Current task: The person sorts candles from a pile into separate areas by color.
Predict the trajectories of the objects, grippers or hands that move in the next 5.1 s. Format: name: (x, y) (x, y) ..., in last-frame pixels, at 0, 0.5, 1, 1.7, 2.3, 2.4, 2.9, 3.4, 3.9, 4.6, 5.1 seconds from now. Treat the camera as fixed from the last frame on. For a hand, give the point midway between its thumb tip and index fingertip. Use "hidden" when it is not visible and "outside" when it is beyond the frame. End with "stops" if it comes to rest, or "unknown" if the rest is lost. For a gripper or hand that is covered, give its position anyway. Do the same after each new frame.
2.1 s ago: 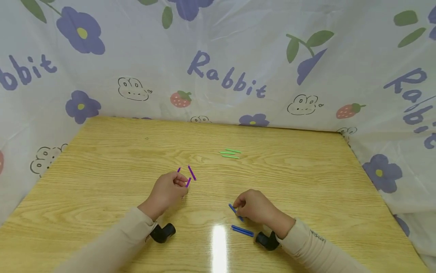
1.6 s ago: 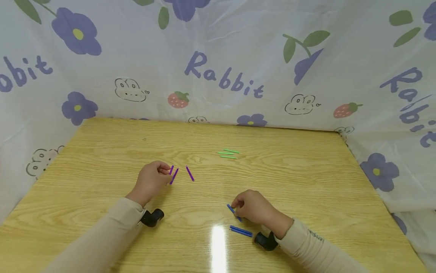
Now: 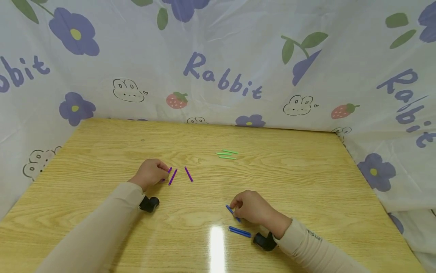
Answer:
left hand: (164, 173) (165, 175) (164, 175) (163, 176) (162, 168) (162, 167) (166, 163) (184, 173) (200, 189) (216, 208) (226, 217)

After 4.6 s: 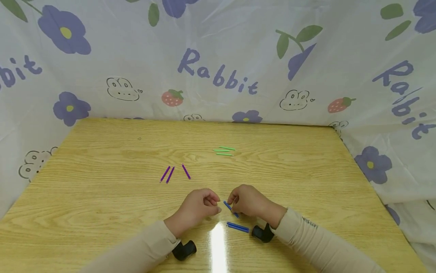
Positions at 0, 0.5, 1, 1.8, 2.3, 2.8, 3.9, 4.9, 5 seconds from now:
blue candle: (232, 209) (232, 210) (235, 212) (237, 208) (235, 204) (241, 195) (260, 176) (271, 172) (271, 172)
left hand: (214, 204) (223, 214) (226, 218) (225, 220) (225, 219) (226, 219) stops
right hand: (225, 206) (225, 206) (225, 206) (226, 205) (228, 202) (235, 193) (252, 174) (263, 171) (263, 170)

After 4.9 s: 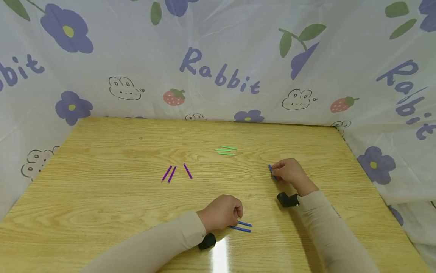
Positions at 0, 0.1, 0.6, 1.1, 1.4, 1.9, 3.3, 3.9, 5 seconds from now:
right hand: (265, 170) (265, 170) (266, 170) (266, 170) (266, 170) (266, 170) (266, 169) (261, 174) (246, 212)

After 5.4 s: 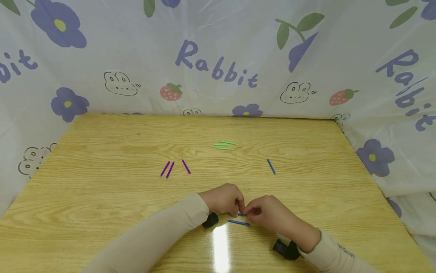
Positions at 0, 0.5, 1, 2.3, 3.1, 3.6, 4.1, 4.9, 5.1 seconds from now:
blue candle: (239, 223) (239, 223) (239, 223) (241, 226) (253, 206) (261, 187) (274, 173) (281, 163) (281, 164)
right hand: (239, 215) (234, 219) (235, 223) (237, 225) (247, 204) (256, 186) (267, 173) (273, 164) (273, 163)

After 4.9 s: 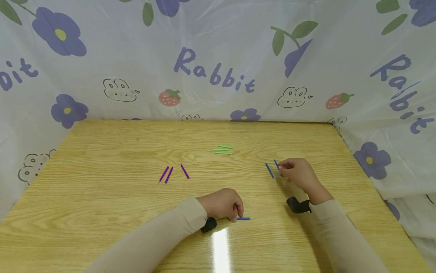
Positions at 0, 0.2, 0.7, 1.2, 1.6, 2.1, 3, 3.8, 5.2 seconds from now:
blue candle: (240, 219) (241, 218) (241, 219) (241, 219) (240, 219) (241, 219) (241, 216) (243, 200) (254, 169)
left hand: (231, 216) (231, 216) (231, 217) (231, 217) (231, 216) (231, 216) (229, 215) (234, 201) (248, 171)

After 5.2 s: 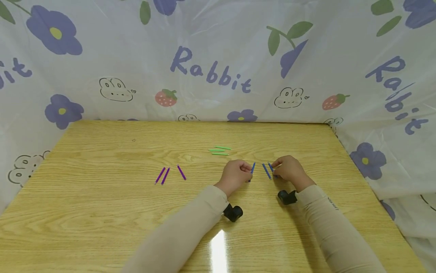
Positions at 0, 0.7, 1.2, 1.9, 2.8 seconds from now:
blue candle: (252, 171) (257, 168) (259, 168) stops
left hand: (245, 172) (250, 170) (253, 170) stops

